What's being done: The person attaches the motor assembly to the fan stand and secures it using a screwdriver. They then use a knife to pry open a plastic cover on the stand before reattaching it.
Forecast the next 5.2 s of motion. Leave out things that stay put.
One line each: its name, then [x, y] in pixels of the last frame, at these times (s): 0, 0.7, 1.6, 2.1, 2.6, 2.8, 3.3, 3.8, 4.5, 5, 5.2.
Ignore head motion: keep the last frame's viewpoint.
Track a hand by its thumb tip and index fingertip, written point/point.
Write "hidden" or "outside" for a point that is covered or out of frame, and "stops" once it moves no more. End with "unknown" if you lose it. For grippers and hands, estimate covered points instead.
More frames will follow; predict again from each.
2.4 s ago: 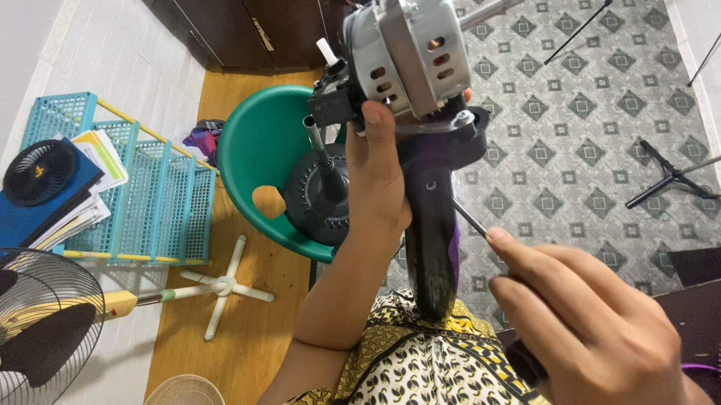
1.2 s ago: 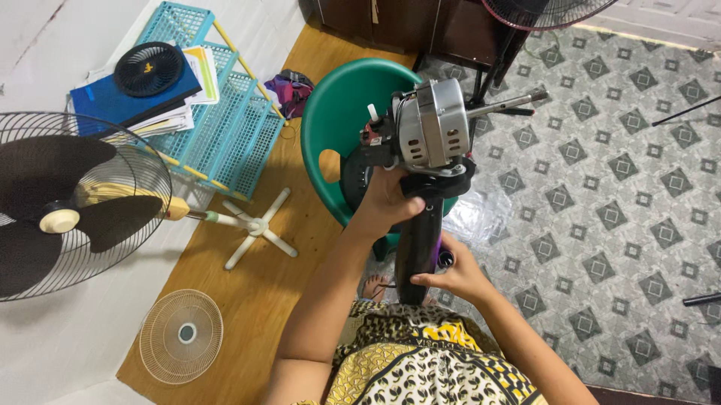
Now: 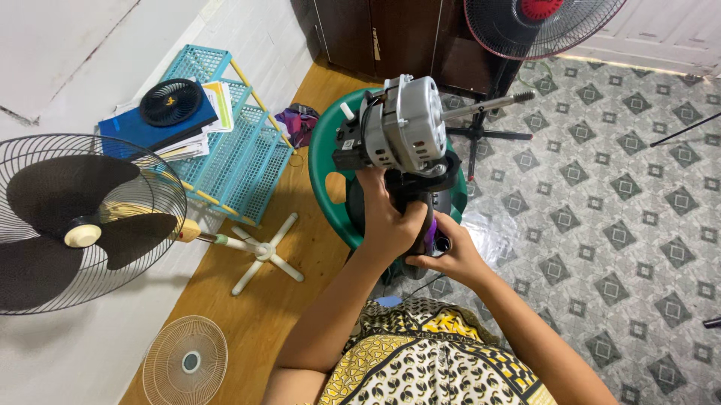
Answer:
fan motor assembly with black and purple neck: [410, 152] [418, 124] [407, 115] [391, 127] [395, 123] [397, 118] [377, 119] [388, 125] [392, 139] stops
black-handled screwdriver: [442, 244] [453, 205] [417, 216] [405, 222] [394, 228] [396, 227] [493, 279] hidden hidden hidden hidden
left hand: [416, 200]/[392, 155] [423, 178]/[398, 114] [401, 183]/[380, 111] [422, 187]/[355, 111] [433, 178]/[367, 96] [420, 176]/[388, 105] [354, 164]/[401, 125] [339, 166]/[417, 131] [349, 185]/[426, 132] [341, 181]/[419, 131] [340, 175]/[421, 125]
right hand: [411, 261]/[417, 212] [422, 228]/[420, 180] [386, 219]/[411, 174] [378, 214]/[393, 192] [377, 221]/[399, 204] [376, 218]/[405, 199] [486, 262]/[488, 251] outside [498, 385]/[531, 376] [514, 396]/[525, 401] outside

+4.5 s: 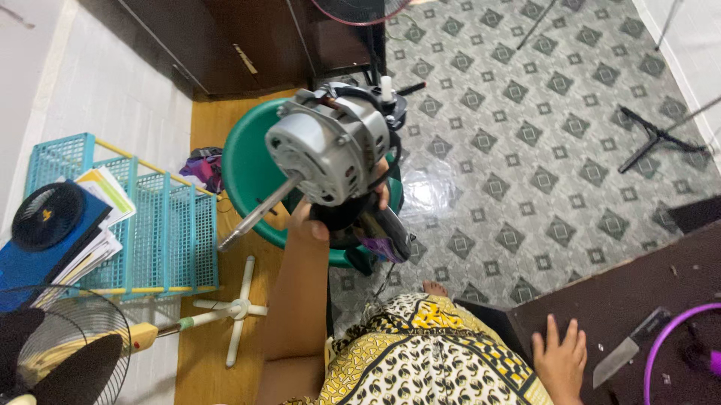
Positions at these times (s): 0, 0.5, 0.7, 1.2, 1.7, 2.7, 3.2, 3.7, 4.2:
fan motor assembly with black and purple neck: [338, 169] [336, 170] [339, 168] [320, 159] [325, 147] [341, 172] [350, 174] [336, 181] [310, 148]
bolt with black knob: [562, 357] [556, 354] [568, 364] [601, 266] [417, 206] [410, 186] [416, 187] [406, 185] [362, 144]
left hand: [321, 236]/[365, 146] [312, 237]/[359, 149] [308, 233]/[358, 143] [295, 232]/[348, 135] [304, 219]/[356, 125] [335, 190]/[317, 108] [358, 183]/[320, 117] [348, 188]/[308, 126] [341, 179]/[295, 125]
right hand: [533, 321]/[555, 298] [551, 325]/[562, 324] [555, 333]/[564, 332] [603, 263]/[614, 251] [445, 213]/[430, 201] [422, 200]/[402, 173] [422, 188]/[417, 170] [414, 185]/[407, 171] [373, 145]/[355, 137]

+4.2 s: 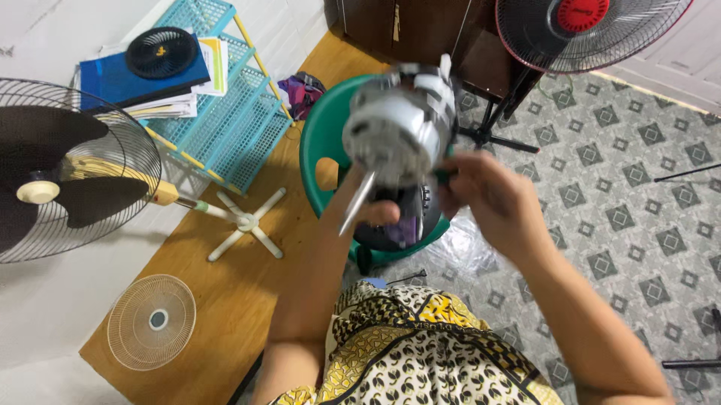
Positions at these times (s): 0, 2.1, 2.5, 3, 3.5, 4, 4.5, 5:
fan motor assembly with black and purple neck: [398, 146] [438, 23] [451, 22] [452, 26] [449, 29] [453, 30] [442, 27] [414, 43]
bolt with black knob: [443, 173] outside outside outside outside outside [494, 7] [455, 34]
left hand: [404, 192]/[399, 117] outside [496, 44]/outside [499, 39]/outside [498, 53]/outside [496, 53]/outside [471, 45]/outside [435, 71]/[419, 13]
right hand: [454, 184]/[443, 166] outside outside outside outside outside outside [467, 22]/[451, 18]

